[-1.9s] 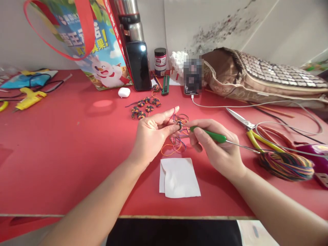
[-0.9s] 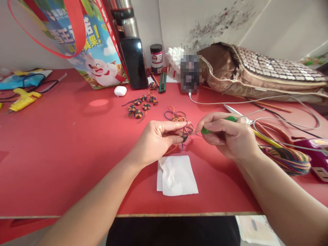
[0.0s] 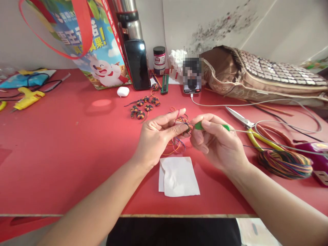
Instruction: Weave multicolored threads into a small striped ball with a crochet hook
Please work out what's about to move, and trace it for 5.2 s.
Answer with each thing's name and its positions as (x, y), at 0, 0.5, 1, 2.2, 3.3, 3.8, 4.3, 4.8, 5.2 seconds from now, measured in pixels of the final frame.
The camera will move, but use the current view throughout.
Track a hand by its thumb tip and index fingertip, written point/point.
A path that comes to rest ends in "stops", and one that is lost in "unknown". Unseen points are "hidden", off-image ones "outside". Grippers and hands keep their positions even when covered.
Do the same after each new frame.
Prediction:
green-handled crochet hook: (220, 127) (214, 149) (211, 148) (229, 137) (235, 124) (229, 122) (230, 135) (212, 132) (220, 157)
small woven ball with loose multicolored threads: (183, 128) (183, 130) (182, 131) (177, 128) (185, 130) (183, 131) (175, 129) (176, 126) (172, 125)
left hand: (195, 125)/(186, 110) (191, 122)/(181, 108) (191, 123)/(181, 109) (182, 122)/(177, 105) (189, 129)/(186, 116) (191, 123)/(186, 125) (183, 122)/(176, 124) (180, 118)/(172, 119) (177, 115)/(167, 116)
right hand: (199, 120)/(194, 124) (192, 133)/(185, 125) (191, 132)/(183, 127) (206, 126)/(196, 125) (209, 116)/(202, 120) (203, 115)/(197, 119) (196, 122)/(186, 130) (199, 120)/(189, 114) (195, 118)/(185, 115)

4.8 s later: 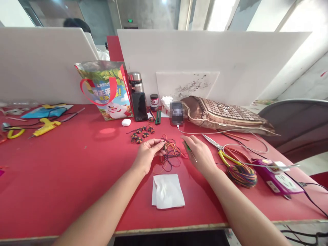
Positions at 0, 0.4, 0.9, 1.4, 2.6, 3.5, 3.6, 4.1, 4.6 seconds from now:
green-handled crochet hook: (189, 151) (192, 166) stops
left hand: (169, 142)/(164, 143) (167, 140)/(161, 141) (168, 149)/(167, 146) (175, 148)/(169, 146) (171, 145)/(168, 147) (171, 147)/(167, 149) (172, 148)/(169, 150) (172, 146)/(168, 147) (172, 149)/(170, 150)
right hand: (185, 144)/(178, 140) (181, 143)/(174, 140) (168, 147)/(167, 149) (166, 145)/(168, 147) (172, 145)/(177, 148) (169, 149)/(172, 151) (170, 150)/(173, 151) (174, 146)/(170, 142) (174, 148)/(173, 151)

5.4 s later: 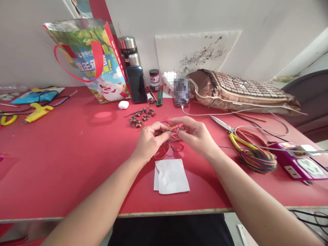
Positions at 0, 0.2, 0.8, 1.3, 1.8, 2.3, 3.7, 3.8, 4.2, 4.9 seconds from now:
left hand: (174, 133)/(171, 133) (173, 133)/(170, 133) (174, 130)/(169, 132) (170, 126)/(171, 124) (178, 133)/(176, 128) (161, 127)/(163, 126) (167, 127)/(162, 129) (165, 127)/(159, 128) (161, 127)/(166, 134) (181, 141)/(175, 142)
right hand: (176, 133)/(168, 124) (172, 131)/(170, 134) (179, 118)/(178, 121) (165, 128)/(169, 129) (169, 126)/(178, 130) (171, 129)/(181, 131) (173, 125)/(180, 129) (173, 125)/(181, 128) (178, 124)/(183, 126) (169, 133)/(173, 134)

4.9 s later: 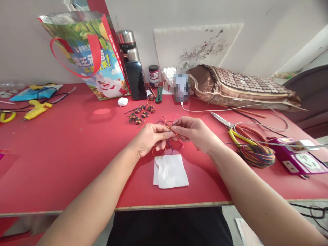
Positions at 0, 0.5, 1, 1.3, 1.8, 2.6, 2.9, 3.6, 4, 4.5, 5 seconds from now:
left hand: (180, 136)/(174, 138) (171, 135)/(171, 136) (166, 129)/(164, 131) (168, 136)/(170, 137) (180, 136)/(174, 127) (174, 125)/(168, 126) (174, 124)/(167, 128) (173, 122)/(166, 127) (175, 124)/(168, 127) (175, 121)/(167, 126) (179, 128)/(167, 130)
right hand: (168, 129)/(172, 130) (167, 127)/(172, 129) (166, 124)/(174, 128) (171, 123)/(178, 125) (169, 134)/(175, 132) (166, 127)/(173, 130) (167, 128)/(172, 129) (172, 126)/(173, 124) (169, 126)/(174, 127) (167, 129)/(173, 129) (172, 131)/(173, 130)

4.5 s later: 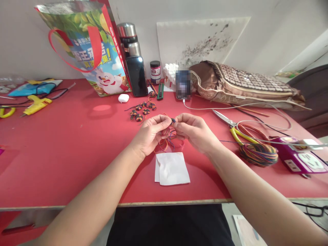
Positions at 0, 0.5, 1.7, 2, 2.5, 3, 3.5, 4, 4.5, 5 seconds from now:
left hand: (177, 118)/(169, 123) (182, 125)/(169, 127) (181, 126)/(170, 127) (183, 132)/(171, 130) (179, 120)/(172, 126) (181, 125)/(171, 129) (174, 114)/(171, 125) (180, 125)/(173, 129) (182, 128)/(172, 134) (186, 136)/(180, 139)
right hand: (170, 126)/(176, 126) (174, 128)/(175, 127) (173, 125)/(176, 124) (177, 129)/(176, 128) (172, 125)/(176, 126) (172, 126)/(175, 125) (181, 122)/(182, 118) (176, 125)/(177, 123) (173, 127)/(179, 133) (168, 127)/(173, 124)

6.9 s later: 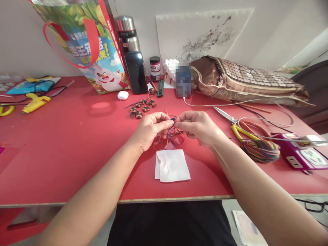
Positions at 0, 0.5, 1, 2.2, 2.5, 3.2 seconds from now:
left hand: (177, 123)/(169, 123) (176, 127)/(169, 125) (180, 122)/(171, 123) (176, 132)/(176, 136) (178, 133)/(176, 137) (179, 130)/(177, 133)
right hand: (174, 125)/(176, 124) (174, 126)/(175, 124) (175, 124)/(178, 123) (170, 127)/(183, 132) (176, 126)/(189, 126) (174, 124)/(189, 125)

